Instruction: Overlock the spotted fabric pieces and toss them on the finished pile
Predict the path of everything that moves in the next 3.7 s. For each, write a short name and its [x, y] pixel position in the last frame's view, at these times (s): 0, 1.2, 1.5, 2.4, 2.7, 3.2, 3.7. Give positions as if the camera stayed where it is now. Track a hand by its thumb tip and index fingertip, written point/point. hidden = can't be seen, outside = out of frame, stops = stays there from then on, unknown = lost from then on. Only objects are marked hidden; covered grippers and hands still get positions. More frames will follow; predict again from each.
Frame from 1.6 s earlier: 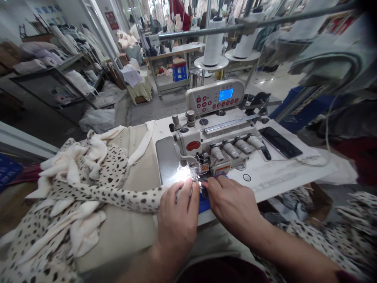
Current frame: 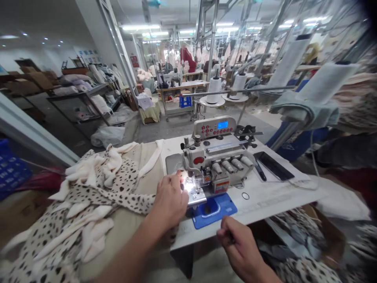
spotted fabric piece: [140, 203] [162, 216] [162, 217] [154, 235] [159, 236] [162, 236] [163, 236]
black thread snips: [229, 234] [245, 204] [253, 207] [181, 252] [192, 246] [200, 235] [205, 237]
left hand: [182, 189]/[183, 178] [195, 219]/[201, 215] [202, 218]/[210, 216] [98, 280]/[114, 271] [119, 254]/[127, 245] [124, 243]/[126, 245] [112, 256]/[123, 244]
right hand: [219, 229]/[225, 239] [228, 203]/[229, 198] [235, 204]/[236, 200] [192, 242]/[184, 244] [199, 236]/[188, 235] [203, 238]/[191, 231] [211, 243]/[201, 241]

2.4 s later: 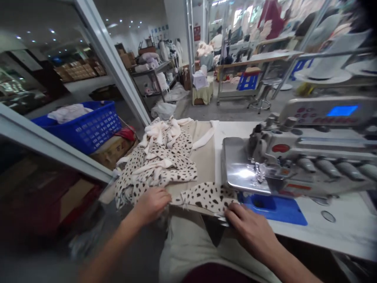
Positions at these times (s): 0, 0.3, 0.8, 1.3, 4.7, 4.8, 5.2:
spotted fabric piece: [200, 196] [204, 198] [206, 200] [208, 200] [201, 196] [201, 194] [206, 195]
spotted fabric strip: hidden hidden hidden hidden [151, 88] [146, 69] [287, 152]
black thread snips: [224, 219] [234, 221] [247, 218] [252, 223] hidden hidden [319, 203]
left hand: [163, 202]/[172, 202] [176, 194]/[181, 191] [178, 189]/[178, 191] [170, 193]/[177, 190] [131, 70]/[129, 66] [126, 59]/[118, 38] [327, 192]/[301, 90]
right hand: [238, 218]/[229, 216] [245, 219]/[232, 211] [249, 222]/[236, 210] [259, 231]/[246, 223] [241, 221]/[233, 214] [245, 220]/[236, 215] [304, 218]/[272, 177]

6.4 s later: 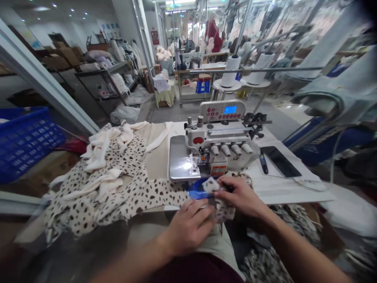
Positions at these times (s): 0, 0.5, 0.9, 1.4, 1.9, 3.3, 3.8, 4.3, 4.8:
spotted fabric strip: [227, 200] [229, 187] [224, 188] [214, 192] [171, 194] [176, 197] [176, 197] [179, 196] [186, 194]
black thread snips: [227, 188] [196, 204] [190, 201] [179, 193] [196, 208] [194, 182] [195, 184] [197, 187] [204, 184]
left hand: [206, 225]/[213, 219] [180, 203]/[180, 201] [174, 193]/[174, 196] [166, 191]/[168, 200] [138, 181]/[136, 182] [183, 176]/[182, 177] [182, 175]/[179, 177] [184, 177]/[184, 169] [188, 170]/[188, 170]
right hand: [216, 193]/[219, 193] [200, 207]/[191, 210] [188, 203]/[181, 204] [171, 192]/[175, 200] [192, 203]/[186, 196] [179, 183]/[187, 187] [183, 180]/[186, 187] [186, 182]/[185, 187] [195, 177]/[193, 185]

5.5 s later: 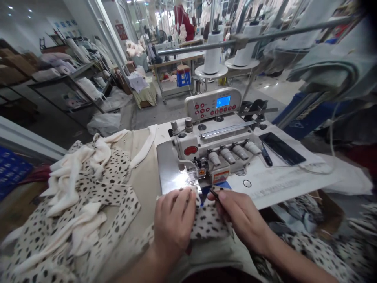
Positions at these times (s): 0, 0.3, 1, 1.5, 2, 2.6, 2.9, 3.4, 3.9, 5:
spotted fabric strip: [206, 222] [205, 221] [202, 226] [204, 226] [205, 224] [203, 225] [205, 225] [210, 219] [208, 222] [204, 197]
black thread snips: [215, 194] [206, 191] [201, 187] [200, 182] [205, 193] [202, 194] [203, 193] [219, 201] [223, 210] [232, 207]
left hand: [189, 205]/[196, 194] [189, 205]/[196, 195] [190, 204]/[197, 194] [191, 200]/[195, 188] [190, 198]/[195, 190] [193, 195]/[195, 193] [195, 197]/[198, 194] [195, 206]/[197, 191] [188, 195]/[186, 187] [211, 220]/[221, 215]
right hand: [219, 193]/[218, 213] [209, 192]/[214, 201] [208, 190]/[211, 199] [206, 184]/[211, 192] [211, 194]/[216, 203] [210, 197]/[214, 204] [209, 198]/[215, 204] [226, 204]/[228, 211] [230, 217]/[223, 212] [217, 202]/[213, 193]

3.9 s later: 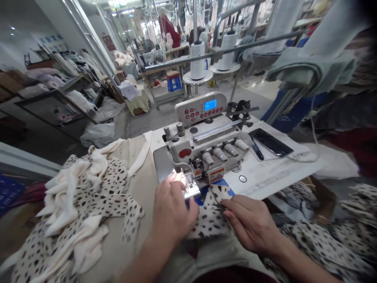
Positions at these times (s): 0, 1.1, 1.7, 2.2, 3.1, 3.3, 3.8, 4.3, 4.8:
spotted fabric strip: [209, 220] [202, 197] [206, 242] [213, 227] [176, 219] [176, 209] [180, 264] [169, 255] [169, 263]
black thread snips: [221, 207] [230, 203] [223, 205] [233, 205] [237, 208] [238, 207] [217, 229] [179, 214] [177, 218]
left hand: [188, 197]/[185, 189] [212, 218]/[220, 212] [211, 222]/[207, 223] [208, 220]/[205, 219] [147, 198]/[140, 197] [135, 182]/[129, 181] [187, 221]/[187, 209] [168, 222]/[170, 218] [163, 225]/[168, 221]
right hand: [229, 212]/[222, 208] [215, 200]/[211, 192] [209, 210]/[207, 206] [217, 206]/[218, 209] [223, 221]/[222, 218] [223, 218]/[224, 216] [200, 219]/[192, 216] [184, 222]/[187, 227] [181, 224]/[189, 229]

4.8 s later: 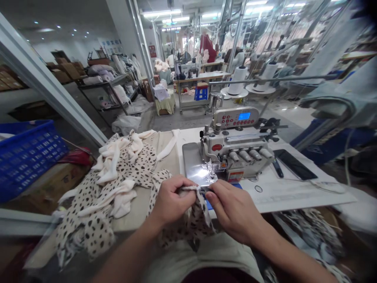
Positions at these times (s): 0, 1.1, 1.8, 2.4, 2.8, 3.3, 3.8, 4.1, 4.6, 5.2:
spotted fabric strip: [194, 216] [195, 213] [190, 209] [192, 212] [188, 216] stops
black thread snips: [205, 189] [213, 187] [200, 193] [209, 186] [200, 196] [199, 198] stops
left hand: [193, 192]/[197, 190] [194, 198]/[194, 192] [188, 187]/[185, 190] [190, 190]/[189, 193] [188, 191]/[190, 204] [189, 191]/[192, 202] [190, 190]/[193, 203] [189, 190]/[192, 201] [191, 190]/[192, 203] [193, 192]/[192, 205]
right hand: [209, 192]/[212, 201] [195, 191]/[201, 195] [201, 195]/[198, 205] [211, 188]/[203, 198] [199, 200]/[193, 211] [199, 203]/[195, 221] [199, 202]/[198, 224] [199, 201]/[197, 221] stops

